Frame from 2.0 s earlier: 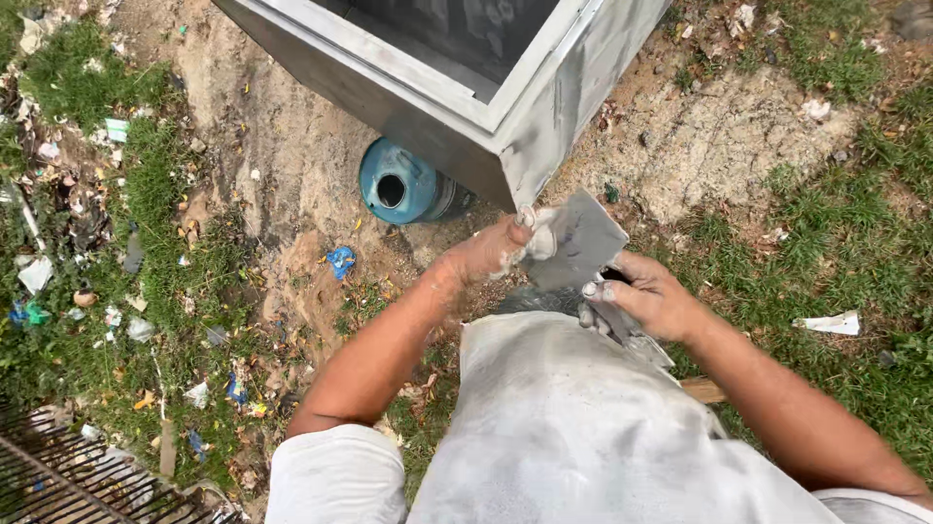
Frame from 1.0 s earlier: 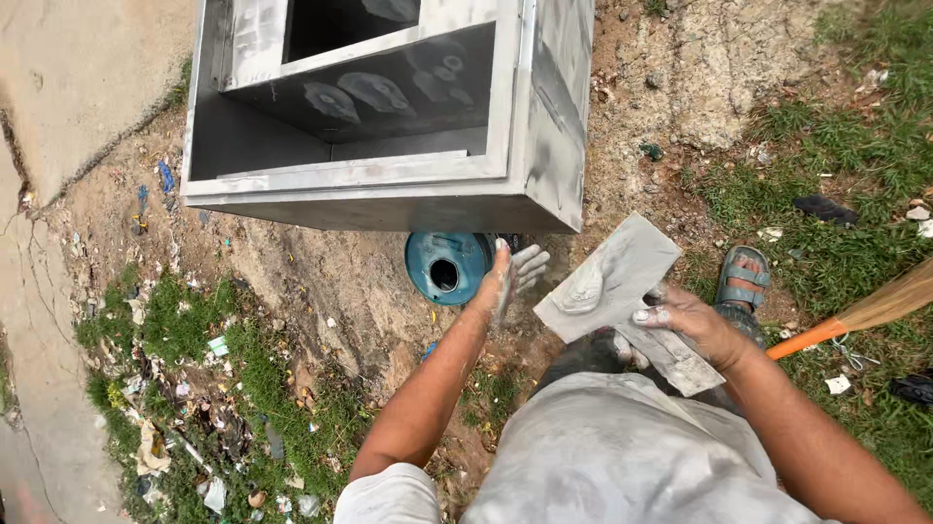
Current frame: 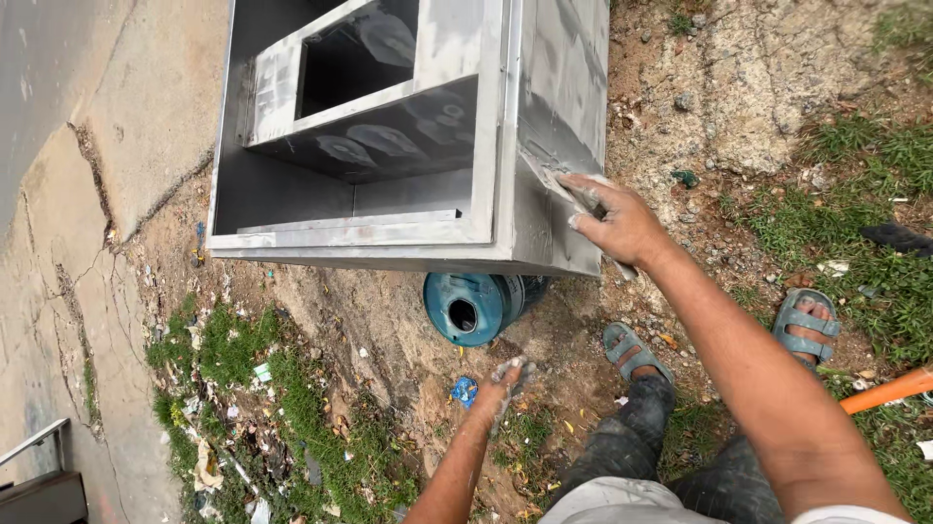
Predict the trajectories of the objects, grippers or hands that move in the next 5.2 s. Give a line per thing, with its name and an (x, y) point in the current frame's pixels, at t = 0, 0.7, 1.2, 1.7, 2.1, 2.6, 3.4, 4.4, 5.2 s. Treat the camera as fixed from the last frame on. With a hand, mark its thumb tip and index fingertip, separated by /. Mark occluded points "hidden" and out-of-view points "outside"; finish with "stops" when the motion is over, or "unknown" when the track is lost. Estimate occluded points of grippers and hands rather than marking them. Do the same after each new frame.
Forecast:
wide metal putty scraper: (561, 189) (598, 291) (549, 330) (581, 203) (579, 342) (581, 258) (589, 293) (604, 197) (642, 312)
left hand: (518, 367)/(525, 365) (596, 396)/(595, 390) (621, 396)/(622, 387) (737, 446)/(761, 444) (767, 486)/(783, 478) (687, 263)/(731, 256) (626, 349)/(684, 356) (649, 354)/(683, 380) (574, 315)/(634, 305)
right hand: (580, 236)/(565, 193) (601, 321)/(586, 277) (565, 350)/(559, 310) (601, 228)/(581, 201) (607, 350)/(586, 318) (583, 277)/(584, 245) (612, 314)/(591, 286) (620, 227)/(610, 199) (674, 345)/(641, 310)

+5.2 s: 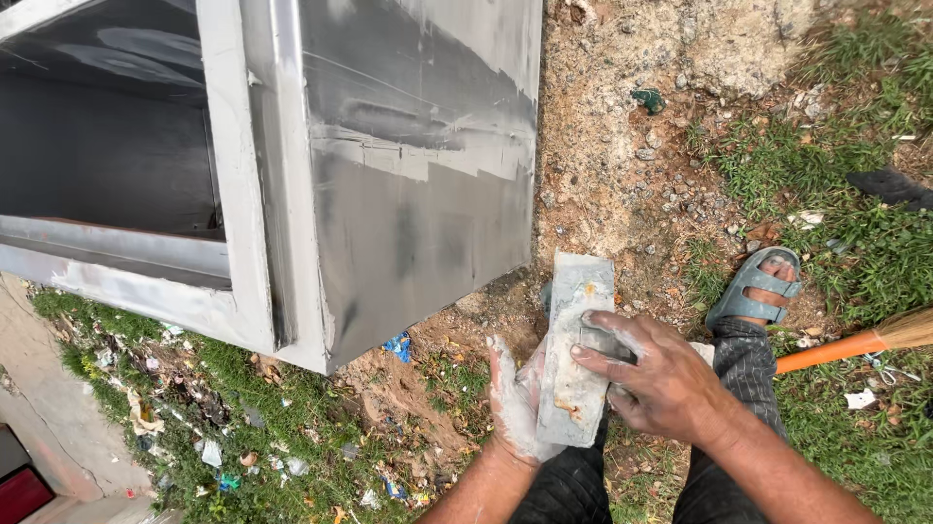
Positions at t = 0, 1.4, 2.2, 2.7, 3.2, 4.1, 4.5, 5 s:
wide metal putty scraper: (579, 349) (588, 369) (612, 349) (476, 385) (202, 407) (256, 385) (243, 278) (245, 291)
left hand: (488, 346)/(569, 329) (574, 483)/(585, 469) (544, 453)/(563, 437) (343, 507)/(369, 481) outside/(57, 437) (90, 345)/(150, 328) (84, 344)/(140, 317) (161, 311)/(191, 298)
right hand: (618, 394)/(577, 355) (603, 404)/(580, 362) (646, 359)/(618, 338) (503, 406)/(461, 372) (219, 453)/(226, 434) (243, 407)/(262, 375) (219, 287)/(259, 288) (235, 298)/(245, 288)

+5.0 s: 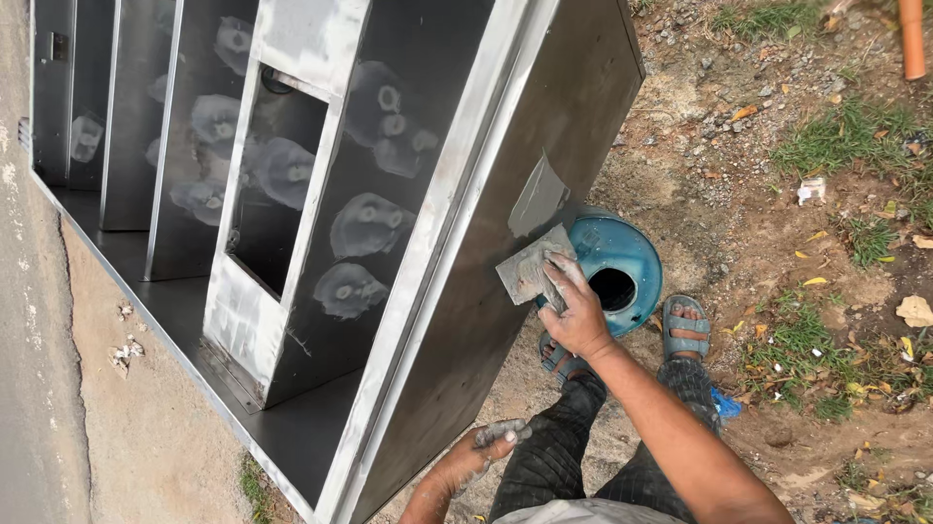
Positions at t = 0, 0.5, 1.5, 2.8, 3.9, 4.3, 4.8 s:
wide metal putty scraper: (538, 268) (573, 208) (491, 348) (550, 308) (464, 435) (473, 374) (522, 353)
left hand: (513, 437)/(519, 430) (522, 460)/(535, 457) (475, 517)/(484, 508) (569, 511)/(575, 506) outside/(510, 523) outside outside/(513, 523)
right hand: (539, 297)/(535, 256) (588, 243)/(556, 220) (481, 372)/(493, 336) (564, 340)/(547, 319) (473, 458)/(461, 436) (489, 404)/(463, 396) (537, 386)/(517, 367)

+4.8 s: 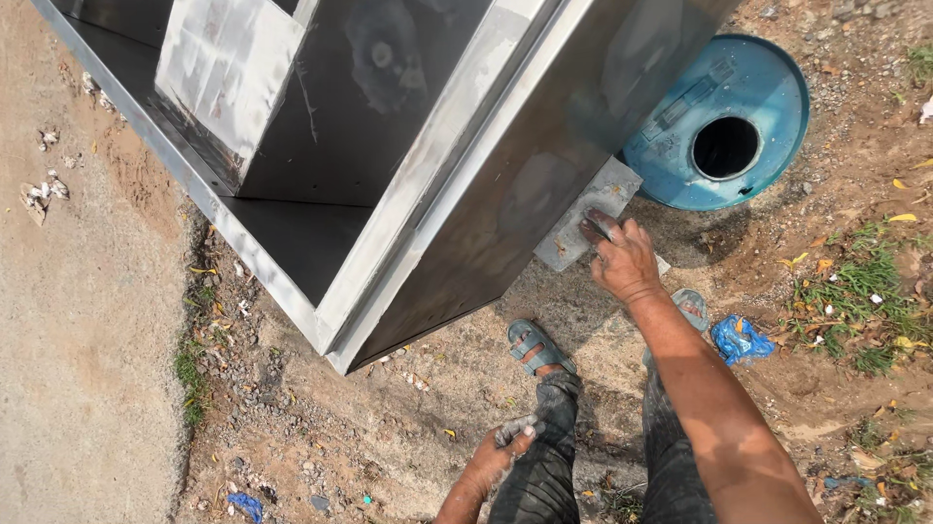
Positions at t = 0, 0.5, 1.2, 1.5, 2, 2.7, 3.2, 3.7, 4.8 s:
wide metal putty scraper: (590, 217) outside outside (798, 441) outside (725, 7) outside (784, 31) outside
left hand: (531, 431)/(518, 432) (556, 499)/(749, 479) unknown
right hand: (598, 264)/(581, 233) outside outside outside/(801, 479) outside (709, 59)/outside outside (780, 86)/(775, 38) outside

